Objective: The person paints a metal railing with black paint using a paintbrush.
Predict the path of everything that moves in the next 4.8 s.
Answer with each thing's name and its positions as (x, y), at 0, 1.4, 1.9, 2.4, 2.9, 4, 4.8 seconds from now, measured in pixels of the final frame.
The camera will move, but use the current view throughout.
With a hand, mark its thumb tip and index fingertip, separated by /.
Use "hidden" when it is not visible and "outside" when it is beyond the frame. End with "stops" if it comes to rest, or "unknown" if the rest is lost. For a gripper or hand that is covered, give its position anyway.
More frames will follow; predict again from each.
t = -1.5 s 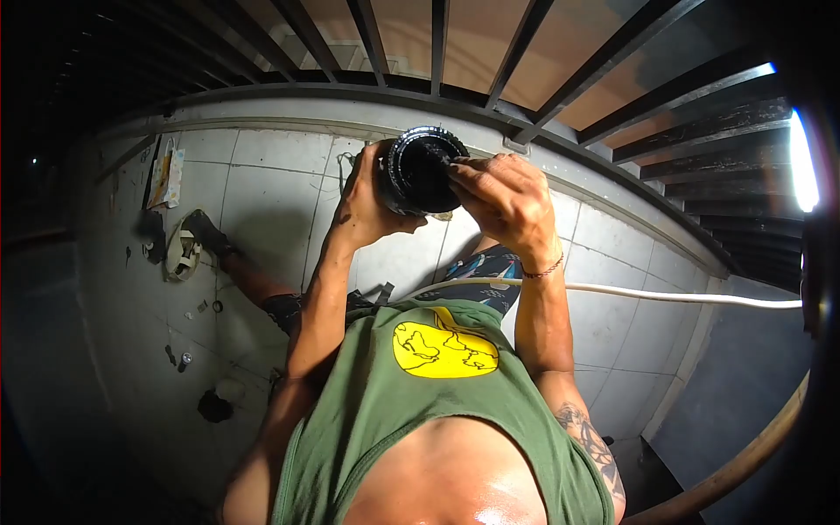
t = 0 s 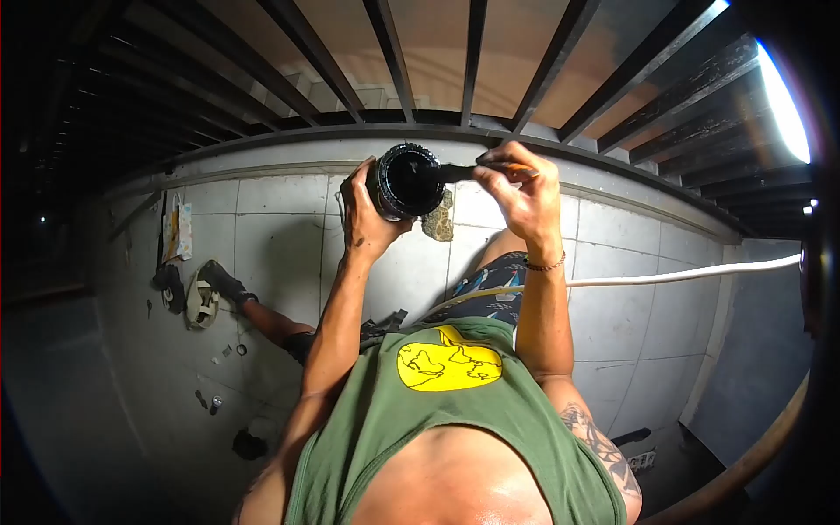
can of black paint: (407, 181) (380, 197) (355, 222) (350, 229) (357, 225) (341, 211) (339, 235)
paintbrush with orange handle: (472, 172) (505, 125) (499, 131) (503, 133) (503, 140) (562, 212) (524, 167)
left hand: (412, 216)/(372, 160) (396, 229)/(350, 192) (376, 249)/(331, 220) (369, 259)/(325, 228) (378, 254)/(334, 222) (364, 248)/(317, 210) (361, 268)/(313, 224)
right hand: (476, 175)/(481, 168) (515, 126)/(518, 133) (495, 131)/(503, 126) (514, 132)/(516, 139) (514, 138)/(517, 146) (573, 232)/(577, 227) (516, 182)/(524, 172)

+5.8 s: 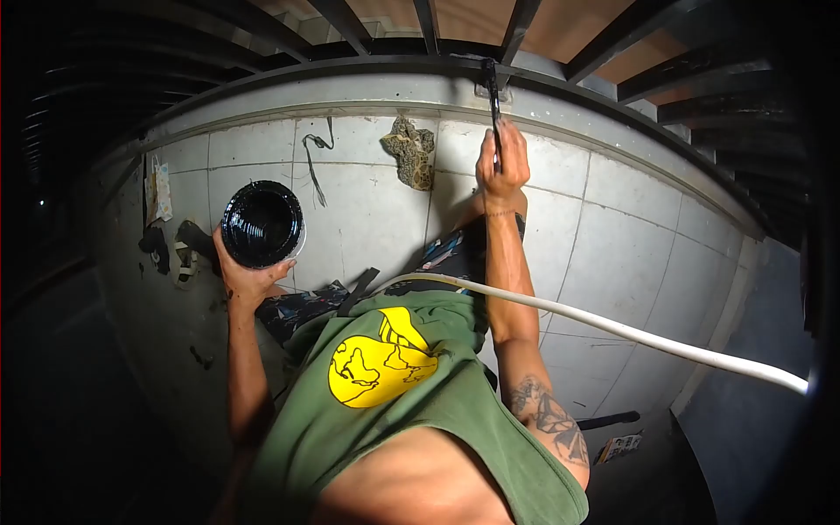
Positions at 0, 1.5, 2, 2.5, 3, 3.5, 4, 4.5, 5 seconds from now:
paintbrush with orange handle: (496, 114) (483, 53) (467, 71) (455, 85) (466, 76) (496, 19) (488, 72) (484, 76) (476, 85)
right hand: (492, 129)/(499, 118) (463, 79)/(468, 73) (440, 88)/(443, 88) (457, 95)/(461, 85) (468, 82)/(476, 69) (521, 27)/(514, 21) (511, 74)/(505, 73) (489, 81)/(493, 77) (492, 91)/(490, 89)

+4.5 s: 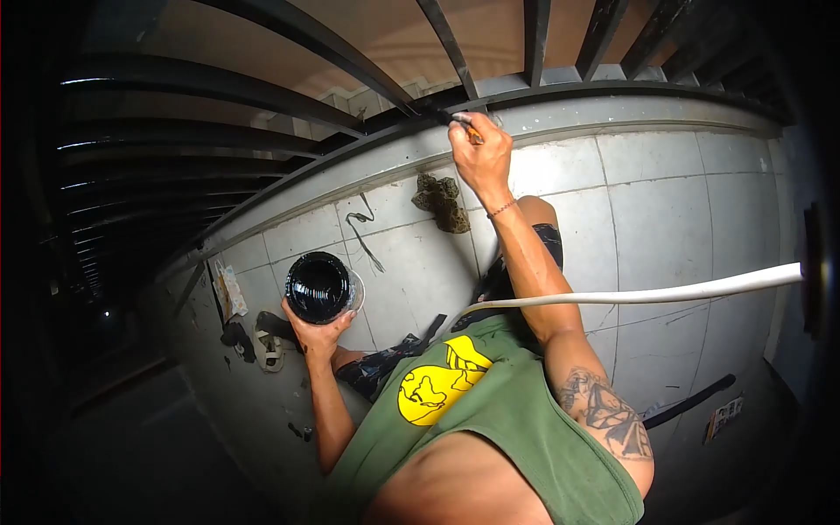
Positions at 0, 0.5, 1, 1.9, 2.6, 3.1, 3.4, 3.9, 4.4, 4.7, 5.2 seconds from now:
paintbrush with orange handle: (450, 119) (448, 130) (389, 115) (319, 71) outside (446, 114) (441, 105) (443, 91) (449, 113) (466, 116) (435, 153)
right hand: (455, 123)/(458, 117) (461, 129)/(461, 128) (415, 149)/(405, 139) (378, 126)/(358, 114) outside (470, 114)/(465, 110) (444, 111)/(449, 101) (443, 90)/(449, 80) (454, 121)/(458, 113) (458, 122)/(465, 112) (434, 173)/(435, 160)

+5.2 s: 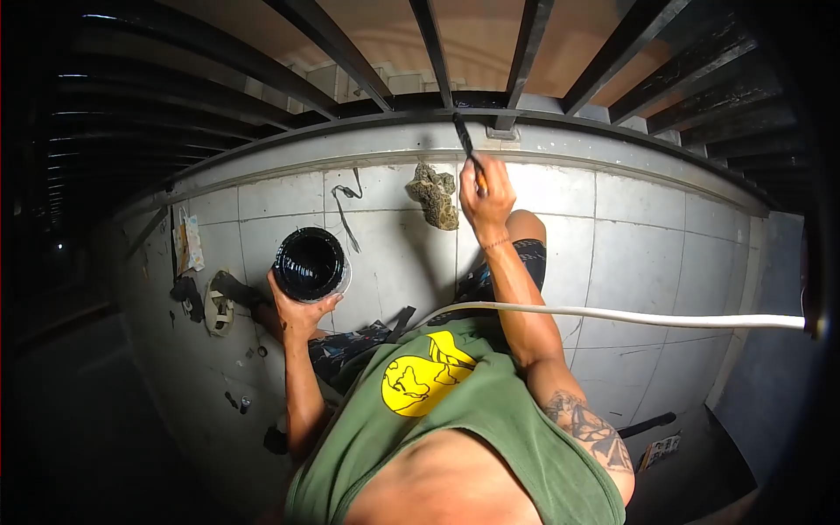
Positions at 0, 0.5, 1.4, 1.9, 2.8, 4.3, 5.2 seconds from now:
can of black paint: (311, 264) (312, 265) (320, 257) (325, 258) (327, 256) stops
paintbrush with orange handle: (469, 148) (522, 147) (537, 170) (591, 53) (549, 83) hidden hidden
left hand: (340, 295)/(288, 262) (341, 297)/(287, 262) (348, 291)/(294, 251) (352, 294)/(300, 249) (355, 292)/(305, 246) (356, 287)/(305, 242) unknown
right hand: (462, 167)/(467, 155) (516, 172)/(520, 157) (538, 190)/(542, 178) (592, 117)/(595, 105) (559, 132)/(565, 113) unknown

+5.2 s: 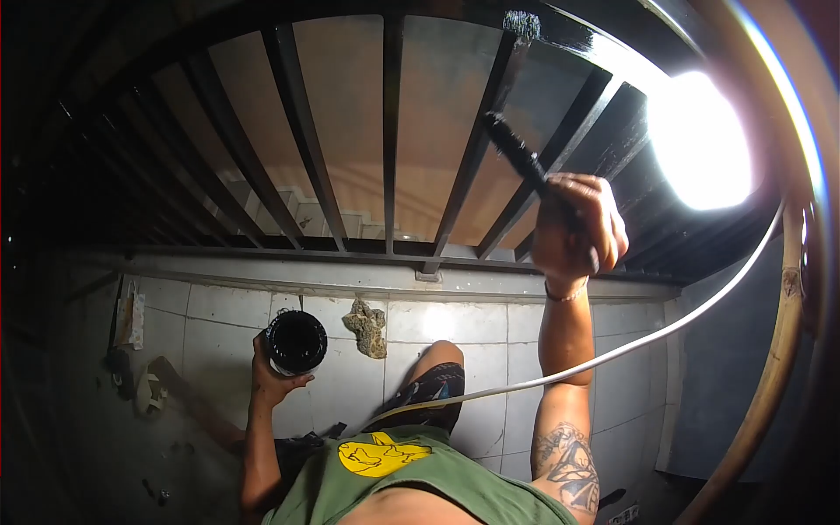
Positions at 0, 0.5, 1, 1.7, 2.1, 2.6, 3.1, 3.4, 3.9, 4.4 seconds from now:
can of black paint: (293, 345) (291, 346) (298, 343) (297, 341) (299, 340) (300, 341) (286, 346) (286, 355) (318, 357) (320, 324)
paintbrush with orange handle: (532, 171) (582, 101) (552, 153) (548, 103) (499, 212) (511, 169) (485, 319) (516, 359) (495, 373) (519, 381)
right hand: (558, 185)/(555, 177) (588, 126)/(595, 108) (573, 159)/(572, 157) (565, 151)/(566, 135) (516, 225)/(516, 219) (509, 219)/(515, 203) (492, 331)/(495, 325) (532, 371)/(533, 366) (511, 374)/(506, 375) (536, 393)/(525, 388)

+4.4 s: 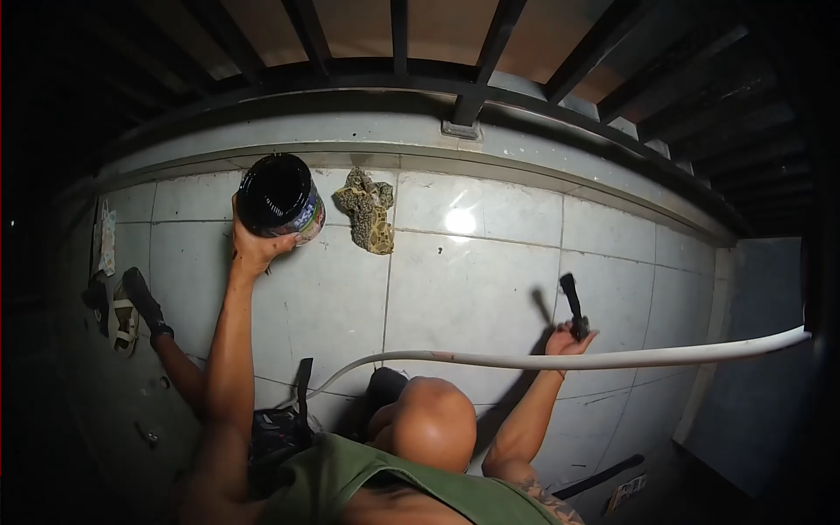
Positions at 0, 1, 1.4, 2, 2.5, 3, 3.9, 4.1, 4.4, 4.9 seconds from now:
can of black paint: (280, 198) (288, 212) (344, 175) (332, 169) (276, 265) (274, 285) (278, 293) (283, 294) (285, 297) (301, 286)
paintbrush with orange handle: (575, 308) (595, 359) (561, 395) (572, 386) (573, 382) (499, 150) (426, 100) (435, 65) (488, 35) (466, 72)
left hand: (299, 237)/(262, 187) (309, 254)/(269, 200) (351, 223)/(319, 152) (343, 229)/(299, 141) (299, 318)/(244, 238) (299, 333)/(247, 268) (305, 341)/(258, 285) (308, 341)/(262, 285) (308, 345)/(265, 287) (321, 333)/(277, 271)
right hand: (595, 329)/(582, 320) (569, 365)/(573, 356) (541, 385)/(548, 387) (540, 376)/(546, 374) (554, 381)/(561, 377) (527, 178)/(531, 163) (442, 117)/(446, 102) (455, 64)/(460, 56) (512, 73)/(517, 59) (487, 102)/(489, 93)

